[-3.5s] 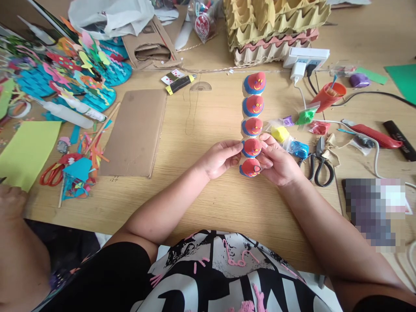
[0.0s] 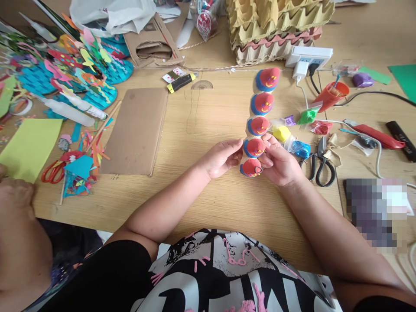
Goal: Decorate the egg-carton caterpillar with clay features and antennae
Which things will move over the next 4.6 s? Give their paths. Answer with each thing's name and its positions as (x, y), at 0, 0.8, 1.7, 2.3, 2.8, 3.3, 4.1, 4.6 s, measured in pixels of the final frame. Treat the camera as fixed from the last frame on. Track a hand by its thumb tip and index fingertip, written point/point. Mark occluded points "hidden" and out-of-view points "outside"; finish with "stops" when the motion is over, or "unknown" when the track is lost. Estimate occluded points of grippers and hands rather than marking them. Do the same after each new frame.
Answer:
red and blue egg-carton caterpillar: (258, 127) (254, 128) (245, 141) stops
small clear bag of dark clay: hidden hidden hidden (276, 147) (280, 145) (272, 141) (265, 146) (261, 151)
left hand: (246, 138)/(242, 150) (245, 135)/(243, 145) (228, 148)/(235, 142) (225, 144)/(230, 134) (225, 141)/(230, 132) (239, 141)/(239, 135) (249, 149)/(247, 151) (250, 151)/(252, 145)
right hand: (264, 143)/(267, 145) (260, 143)/(263, 145) (257, 154)/(252, 148) (287, 134)/(286, 128) (271, 146)/(279, 144) (275, 133)/(274, 137) (262, 148)/(265, 141) (255, 159)/(260, 146)

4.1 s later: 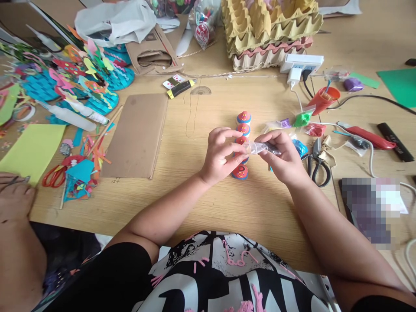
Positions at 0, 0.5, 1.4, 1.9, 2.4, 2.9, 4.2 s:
small clear bag of dark clay: (261, 148) (258, 153) (256, 156) (255, 151) (256, 154) (257, 153) (265, 140)
left hand: (245, 151)/(244, 153) (247, 153)/(249, 148) (250, 155)/(251, 151) (247, 154)/(244, 147) (252, 158)/(247, 150) (252, 159)/(249, 151) (238, 140)/(238, 141)
right hand: (258, 150)/(261, 143) (252, 160)/(256, 148) (251, 162)/(255, 152) (258, 151)/(261, 148) (258, 152)/(261, 149) (253, 155)/(262, 147) (273, 137)/(274, 142)

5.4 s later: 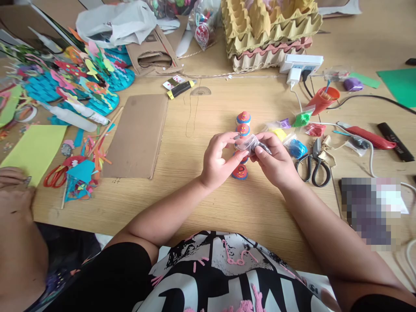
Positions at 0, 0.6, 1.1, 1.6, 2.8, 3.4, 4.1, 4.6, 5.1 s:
left hand: (246, 152)/(238, 135) (244, 155)/(238, 138) (246, 158)/(244, 140) (247, 152)/(237, 128) (219, 133)/(247, 150) (244, 147)/(247, 145) (247, 149)/(246, 149) (248, 151)/(249, 151) (250, 154)/(251, 151)
right hand: (256, 148)/(253, 140) (253, 149)/(250, 140) (251, 151)/(252, 149) (254, 149)/(253, 148) (245, 155)/(244, 142) (258, 142)/(256, 151) (248, 153)/(248, 155) (253, 147)/(251, 161) (251, 150)/(253, 163)

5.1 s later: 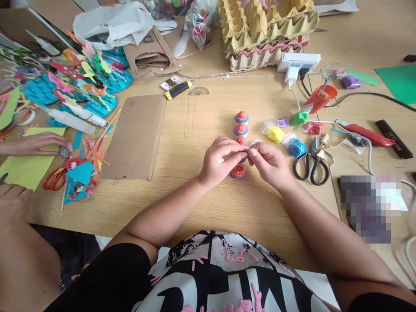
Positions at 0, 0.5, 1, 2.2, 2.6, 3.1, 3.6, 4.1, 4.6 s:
small strand of dark clay: (247, 151) (244, 150) (244, 155) (249, 154) (247, 151) (246, 150) (247, 149) (244, 184) (244, 184)
left hand: (248, 153)/(249, 151) (242, 151)/(241, 155) (243, 149)/(239, 161) (254, 162)/(250, 154) (246, 152)/(244, 154) (243, 148)/(242, 158) (245, 151)/(246, 150) (248, 156)/(247, 156) (240, 146)/(240, 144)
right hand: (249, 150)/(251, 163) (250, 149)/(248, 159) (239, 160)/(241, 156) (254, 143)/(252, 165) (254, 150)/(245, 148) (246, 154)/(244, 156) (260, 140)/(257, 161) (252, 145)/(251, 167) (255, 176)/(254, 175)

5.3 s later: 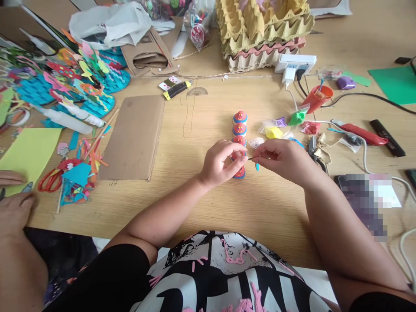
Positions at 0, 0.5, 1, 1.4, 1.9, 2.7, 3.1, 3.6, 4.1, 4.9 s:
small strand of dark clay: (253, 158) (245, 151) (246, 148) (246, 148) (245, 148) (242, 149) (243, 149) (245, 149) (246, 149) (250, 153)
left hand: (248, 158)/(247, 154) (247, 151)/(244, 156) (243, 150)/(244, 145) (245, 150)/(243, 152) (241, 148)/(242, 151) (240, 147)/(238, 154) (240, 147)/(238, 156) (250, 158)/(246, 149) (245, 151)/(241, 154) (245, 149)/(240, 164)
right hand: (252, 157)/(256, 161) (243, 156)/(240, 149) (247, 148)/(249, 155) (248, 147)/(248, 160) (245, 150)/(246, 159) (242, 155)/(243, 155) (243, 154)/(244, 162) (249, 148)/(250, 163) (247, 151)/(247, 157) (255, 148)/(249, 166)

